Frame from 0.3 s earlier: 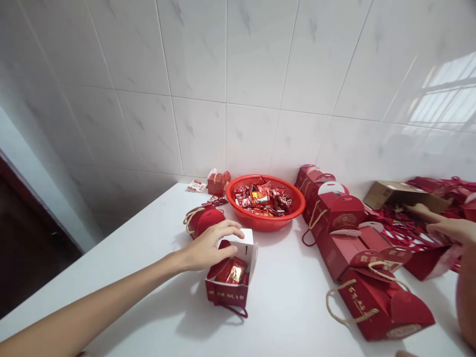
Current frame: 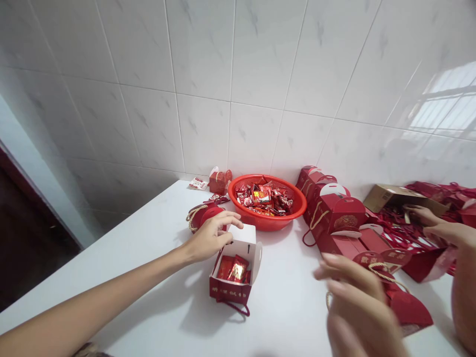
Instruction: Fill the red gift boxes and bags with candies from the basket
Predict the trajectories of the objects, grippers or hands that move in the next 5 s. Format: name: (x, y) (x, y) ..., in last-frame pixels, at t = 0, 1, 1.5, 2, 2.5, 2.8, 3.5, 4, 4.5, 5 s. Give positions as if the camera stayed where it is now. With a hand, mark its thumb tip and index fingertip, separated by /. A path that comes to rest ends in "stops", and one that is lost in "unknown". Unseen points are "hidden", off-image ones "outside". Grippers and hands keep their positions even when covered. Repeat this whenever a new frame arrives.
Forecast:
red gift box with red cord handles: (234, 271) (252, 269) (253, 271) (251, 272) (249, 262) stops
left hand: (228, 238)/(242, 233) (245, 257)/(252, 244) (252, 263)/(257, 239) (253, 267)/(262, 251) (253, 255)/(253, 241) (253, 255)/(253, 242) (250, 255)/(252, 241) stops
right hand: (345, 317)/(336, 287) (276, 258)/(273, 246) (275, 261)/(270, 243) (266, 272)/(262, 253) (259, 279)/(268, 240) (262, 268)/(266, 240) (257, 270)/(261, 240) (259, 271)/(257, 246) stops

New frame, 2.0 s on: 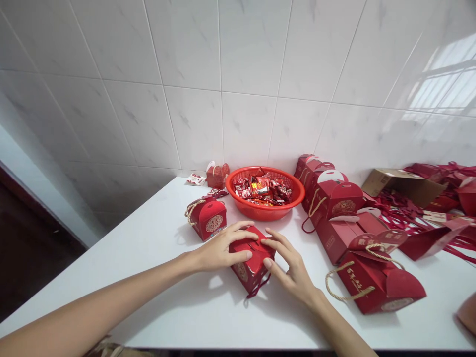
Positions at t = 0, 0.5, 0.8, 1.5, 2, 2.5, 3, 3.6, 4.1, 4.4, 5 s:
red gift box with red cord handles: (251, 260) (248, 250) stops
left hand: (252, 255)/(261, 240) (252, 243)/(252, 231) (252, 244)/(252, 232) (249, 244)/(251, 230) (247, 242)/(252, 232) (247, 243)/(251, 232) (246, 243)/(251, 233) (247, 243)/(251, 232) (246, 244)/(252, 232) (247, 245)/(253, 231) (248, 238)/(253, 227)
right hand: (265, 259)/(261, 241) (259, 266)/(267, 229) (262, 256)/(265, 229) (257, 258)/(260, 229) (259, 259)/(256, 235) (257, 259)/(255, 237) (257, 259)/(255, 237) (256, 259)/(255, 237) (257, 258)/(256, 234) stops

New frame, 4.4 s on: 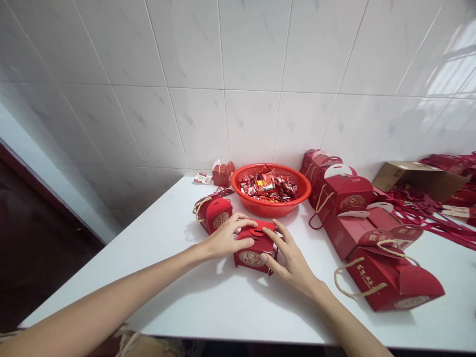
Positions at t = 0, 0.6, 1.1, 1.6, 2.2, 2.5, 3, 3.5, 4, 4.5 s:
red gift box with red cord handles: (254, 247) (255, 247) (268, 260) (302, 300) (292, 272) (310, 279) (394, 199) (380, 214) (371, 218) (369, 218)
left hand: (253, 240)/(258, 227) (253, 233)/(258, 223) (253, 234)/(258, 226) (284, 313)/(292, 255) (278, 272)/(283, 254) (275, 279)/(282, 258) (270, 282)/(271, 275) (266, 283)/(270, 281) stops
right hand: (263, 254)/(262, 229) (262, 256)/(263, 228) (279, 269)/(280, 237) (317, 259)/(311, 258) (281, 288)/(319, 252) (312, 297)/(337, 258) (378, 202)/(423, 181) (373, 214)/(407, 192) (362, 221)/(391, 200) (353, 217)/(394, 205)

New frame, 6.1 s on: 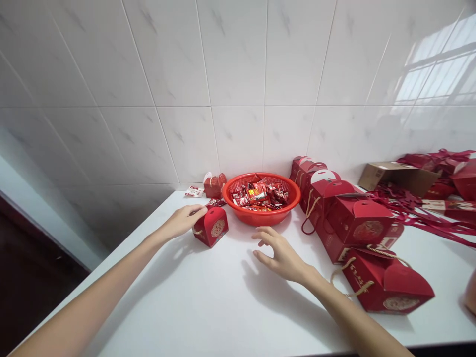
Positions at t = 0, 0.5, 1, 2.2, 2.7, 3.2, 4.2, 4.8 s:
red gift box with gold rope handles: (210, 225) (231, 230) (232, 233) (253, 277) (257, 270) (257, 264) (257, 245) (258, 245)
left hand: (210, 209)/(210, 217) (229, 217)/(229, 212) (228, 212)/(226, 224) (228, 271)/(259, 233) (241, 280)/(262, 236) (242, 269)/(251, 228) (240, 240)/(240, 218) (243, 198)/(245, 201)
right hand: (257, 252)/(251, 241) (261, 246)/(256, 232) (259, 248)/(256, 230) (268, 271)/(245, 265) (276, 252)/(279, 243) (277, 276)/(263, 246) (270, 255)/(276, 215) (287, 223)/(286, 213)

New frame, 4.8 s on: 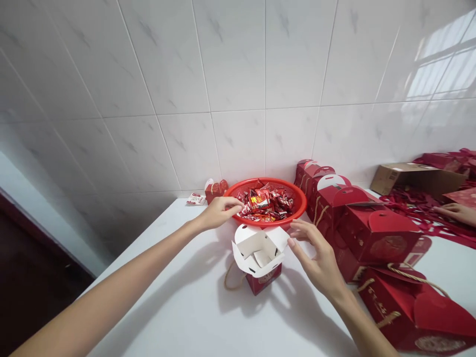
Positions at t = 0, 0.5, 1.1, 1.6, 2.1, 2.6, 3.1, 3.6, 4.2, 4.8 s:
handful of red wrapped candies: hidden hidden hidden hidden hidden hidden (252, 197) (255, 200) (261, 197) (265, 194)
left hand: (242, 207)/(245, 209) (258, 226)/(267, 213) (261, 225)/(270, 214) (264, 203)/(265, 196) (267, 199)/(265, 189) (264, 189)/(260, 189) (254, 183)/(262, 186) (261, 184)/(265, 190) (264, 192)/(260, 192) (264, 192)/(262, 194)
right hand: (291, 237)/(289, 224) (292, 237)/(287, 234) (289, 239)/(285, 240) (291, 238)/(287, 242) (291, 238)/(287, 241) (288, 229)/(284, 230) (256, 199)/(259, 195) (257, 196)/(262, 198) (262, 192)/(269, 196) (264, 190)/(269, 195)

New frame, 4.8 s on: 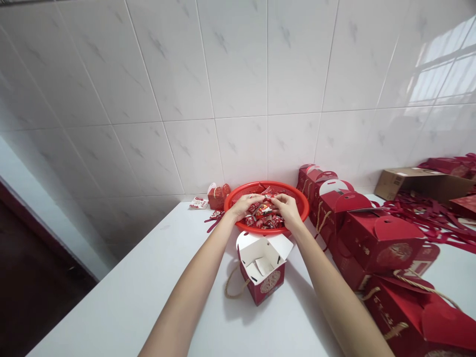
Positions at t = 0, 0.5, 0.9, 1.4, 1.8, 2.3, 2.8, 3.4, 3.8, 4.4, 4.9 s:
handful of red wrapped candies: (268, 199) (266, 199) (265, 200) (258, 203) (266, 202) (276, 198) stops
left hand: (267, 198)/(264, 199) (266, 201)/(259, 202) (267, 202)/(260, 203) (256, 202)/(256, 196) (269, 203)/(263, 199) (260, 224)/(258, 222) (264, 221)/(260, 217) (265, 217)/(261, 218) unknown
right hand: (267, 196)/(272, 201) (265, 198)/(273, 203) (263, 202)/(269, 201) (263, 206)/(263, 202) (259, 209)/(261, 205) (270, 203)/(272, 202) (272, 202)/(274, 201) (271, 201)/(272, 201) (271, 202)/(273, 201) (274, 199)/(275, 197) (270, 201)/(273, 198)

